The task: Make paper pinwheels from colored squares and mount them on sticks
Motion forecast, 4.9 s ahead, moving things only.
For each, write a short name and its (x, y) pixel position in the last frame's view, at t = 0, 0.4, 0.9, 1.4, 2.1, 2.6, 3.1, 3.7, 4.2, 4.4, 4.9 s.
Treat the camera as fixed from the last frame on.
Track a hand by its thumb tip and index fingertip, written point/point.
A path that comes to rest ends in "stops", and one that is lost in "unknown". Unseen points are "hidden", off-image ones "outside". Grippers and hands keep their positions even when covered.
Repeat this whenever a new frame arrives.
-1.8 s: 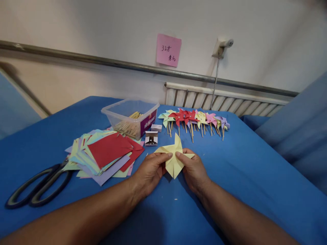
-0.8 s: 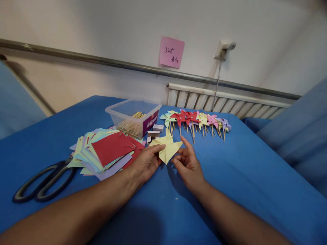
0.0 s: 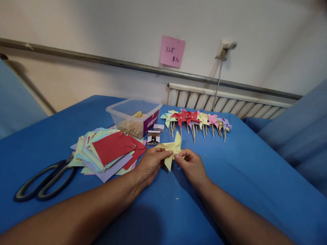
yellow folded paper pinwheel: (173, 151) (173, 151) (173, 152) (175, 157) (176, 156) (176, 153) (172, 148) (172, 150) (175, 154) (177, 157) (177, 179)
left hand: (174, 151)/(173, 153) (175, 152)/(172, 155) (175, 153)/(172, 155) (177, 159)/(176, 159) (177, 156)/(173, 159) (175, 153)/(172, 155) (171, 148)/(168, 153) (171, 151)/(167, 154) (173, 156)/(169, 158) (176, 158)/(170, 160) (172, 179)/(181, 172)
right hand: (175, 155)/(178, 160) (174, 155)/(179, 160) (174, 155)/(178, 158) (178, 154)/(178, 155) (175, 154)/(175, 153) (188, 144)/(179, 151) (171, 158)/(173, 155) (181, 149)/(179, 153) (181, 151)/(180, 154) (178, 153)/(178, 153) unknown

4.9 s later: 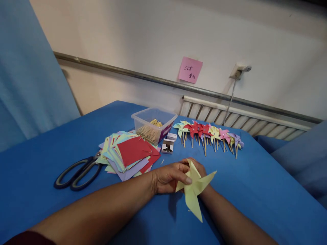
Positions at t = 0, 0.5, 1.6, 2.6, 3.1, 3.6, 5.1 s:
yellow folded paper pinwheel: (195, 186) (191, 195) (190, 168) (186, 153) (186, 153) (186, 154) (189, 155)
left hand: (191, 185)/(198, 180) (188, 196)/(198, 191) (188, 167)/(191, 164) (185, 154)/(185, 150) (185, 154)/(186, 151) (185, 155)/(185, 152) (189, 157)/(185, 160)

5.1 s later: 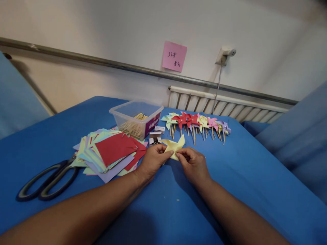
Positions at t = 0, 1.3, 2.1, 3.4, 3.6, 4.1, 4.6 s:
right hand: (179, 154)/(177, 156) (178, 155)/(178, 158) (179, 155)/(177, 156) (177, 154)/(178, 156) (176, 154)/(178, 156) (175, 155)/(178, 145) (175, 156)/(178, 152)

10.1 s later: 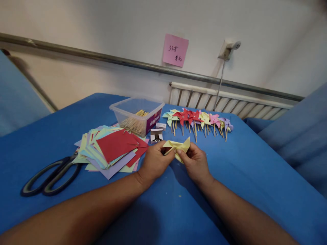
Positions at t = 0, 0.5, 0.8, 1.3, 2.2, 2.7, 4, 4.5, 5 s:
left hand: (176, 150)/(175, 150) (177, 149)/(176, 149) (177, 150)/(175, 150) (178, 150)/(175, 149) (178, 150)/(175, 149) (178, 149)/(174, 149) (176, 148)/(168, 139) (174, 146)/(167, 142) (176, 148)/(170, 152)

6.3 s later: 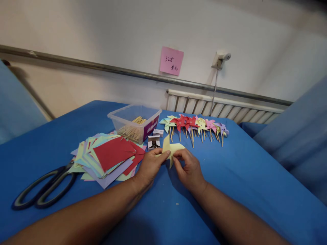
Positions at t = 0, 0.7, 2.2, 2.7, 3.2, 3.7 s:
yellow folded paper pinwheel: (170, 150) (171, 154) (178, 170) (177, 172) (176, 167) (169, 154)
thin wooden stick: hidden hidden hidden hidden (139, 97) (180, 184)
left hand: (170, 151)/(171, 155) (174, 157)/(174, 158) (176, 173)/(175, 174) (175, 172)/(169, 176) (176, 169)/(175, 170) (171, 153)/(169, 156)

